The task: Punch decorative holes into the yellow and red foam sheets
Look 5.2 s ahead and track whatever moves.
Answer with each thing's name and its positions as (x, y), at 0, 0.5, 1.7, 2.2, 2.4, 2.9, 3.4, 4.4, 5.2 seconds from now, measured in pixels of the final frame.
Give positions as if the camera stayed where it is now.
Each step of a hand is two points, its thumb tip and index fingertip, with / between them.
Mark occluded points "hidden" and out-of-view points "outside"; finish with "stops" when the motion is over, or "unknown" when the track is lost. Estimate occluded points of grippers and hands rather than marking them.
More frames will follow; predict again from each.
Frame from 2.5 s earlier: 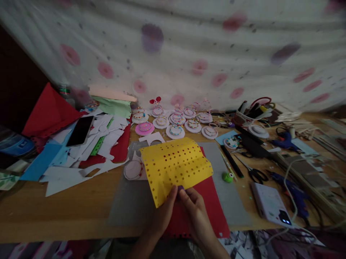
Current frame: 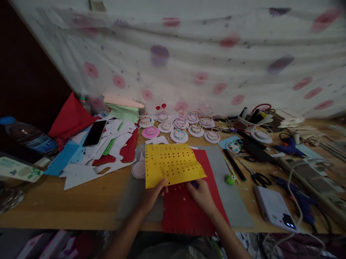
yellow perforated sheet: (172, 164) (174, 162) (175, 162) (175, 163) (171, 167) (171, 167) (155, 164) (151, 164) (166, 162)
small purple craft punch: (195, 185) (187, 183) (179, 182) (178, 182) (177, 183) (174, 180) (181, 182) (193, 178) (181, 184)
left hand: (167, 178)/(166, 190) (165, 177)/(166, 182) (168, 181)/(168, 184) (176, 187)/(174, 180) (180, 178)/(177, 174) (169, 173)/(168, 171) (161, 168)/(164, 167) (162, 173)/(168, 178) (163, 178)/(168, 188)
right hand: (185, 181)/(183, 182) (186, 187)/(183, 179) (179, 181)/(179, 181) (179, 182)/(180, 182) (177, 183)/(177, 183) (175, 181)/(174, 181) (181, 182)/(178, 176) (181, 173)/(184, 176) (180, 189)/(176, 176)

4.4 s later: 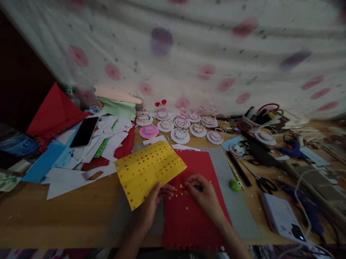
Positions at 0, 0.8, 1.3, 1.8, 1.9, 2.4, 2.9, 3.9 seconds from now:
yellow perforated sheet: (150, 171) (167, 169) (165, 167) (169, 169) (170, 170) (173, 169) (166, 177) (152, 173)
small purple craft punch: (198, 188) (186, 197) (184, 200) (184, 194) (184, 195) (183, 199) (178, 195) (186, 193)
left hand: (164, 182)/(170, 187) (165, 189)/(170, 200) (166, 191)/(166, 196) unknown
right hand: (184, 181)/(187, 183) (185, 204)/(179, 187) (181, 206)/(178, 198) (185, 195)/(184, 196) (186, 195)/(184, 194) (185, 198)/(184, 201) (178, 196)/(183, 200) (187, 189)/(182, 186)

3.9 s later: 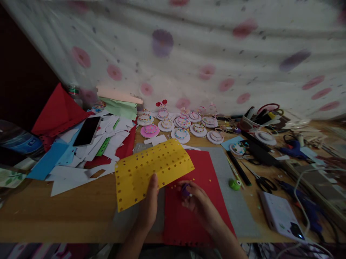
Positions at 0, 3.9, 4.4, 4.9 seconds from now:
yellow perforated sheet: (153, 171) (165, 175) (167, 172) (150, 170)
small purple craft punch: (185, 191) (178, 192) (179, 192) (187, 191)
left hand: (152, 172)/(148, 163) (187, 192)/(182, 188) (172, 182)/(174, 179) (153, 172)/(155, 165)
right hand: (187, 187)/(182, 184) (179, 192)/(177, 188) (182, 191)/(178, 185) (189, 188)/(184, 183)

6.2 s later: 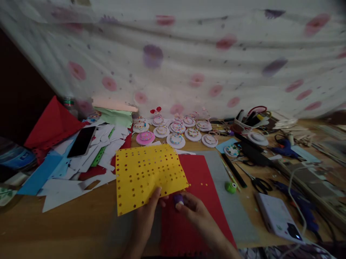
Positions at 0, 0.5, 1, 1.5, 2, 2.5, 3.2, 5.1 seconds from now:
yellow perforated sheet: (150, 176) (151, 179) (150, 180) (151, 184) (154, 183) (156, 184) (157, 183) (129, 196)
small purple craft punch: (178, 200) (176, 207) (175, 208) (174, 204) (178, 206) (177, 206) (174, 200) (186, 199)
left hand: (161, 187)/(162, 194) (163, 197)/(159, 212) (163, 199)/(159, 211) (163, 201)/(161, 221) (165, 200)/(163, 222) (167, 199)/(165, 223) (183, 196)/(179, 199) (141, 192)/(145, 180)
right hand: (177, 205)/(173, 197) (173, 209)/(170, 206) (171, 211)/(168, 207) (172, 207)/(170, 209) (180, 204)/(179, 203) (178, 201)/(181, 206) (175, 199)/(182, 210) (181, 189)/(177, 191)

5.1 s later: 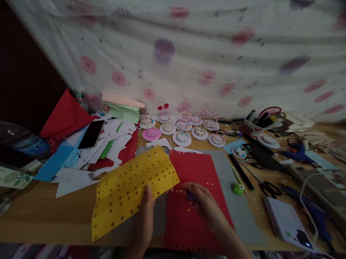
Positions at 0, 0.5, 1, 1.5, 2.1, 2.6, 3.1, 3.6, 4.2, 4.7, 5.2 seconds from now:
yellow perforated sheet: (135, 189) (142, 183) (147, 179) (152, 175) (144, 175) (153, 178) (156, 184) (159, 184) (158, 182) (157, 179) (156, 179)
small purple craft punch: (191, 196) (196, 191) (197, 190) (189, 207) (184, 205) (181, 207) (180, 205) (183, 203) (182, 201) (178, 196) (179, 198)
right hand: (187, 185)/(182, 187) (184, 188)/(183, 191) (185, 186)/(184, 185) (193, 208)/(185, 199) (183, 207)/(181, 195) (178, 211)/(181, 204) (177, 207)/(179, 204) (183, 201)/(181, 200) (183, 199)/(179, 199) (179, 192)/(181, 200) (181, 198)/(176, 198)

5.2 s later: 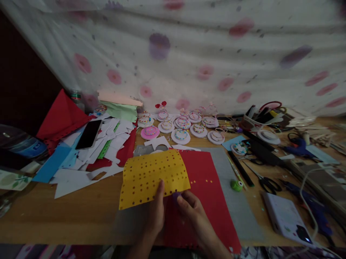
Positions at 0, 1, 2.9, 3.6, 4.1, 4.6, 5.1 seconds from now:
yellow perforated sheet: (154, 178) (135, 182) (144, 177) (145, 183) (147, 183) stops
small purple craft punch: (177, 197) (190, 196) (187, 187) (179, 207) (180, 204) (179, 202) (175, 200)
left hand: (161, 181)/(165, 176) (138, 179)/(140, 169) (154, 193)/(152, 189) (163, 198)/(158, 188) (165, 198)/(160, 188) (170, 202)/(168, 193) (183, 197)/(181, 199)
right hand: (178, 197)/(174, 196) (183, 186)/(181, 186) (189, 182)/(182, 180) (176, 212)/(174, 198) (179, 206)/(177, 199) (179, 200)/(176, 201) (174, 198)/(170, 193)

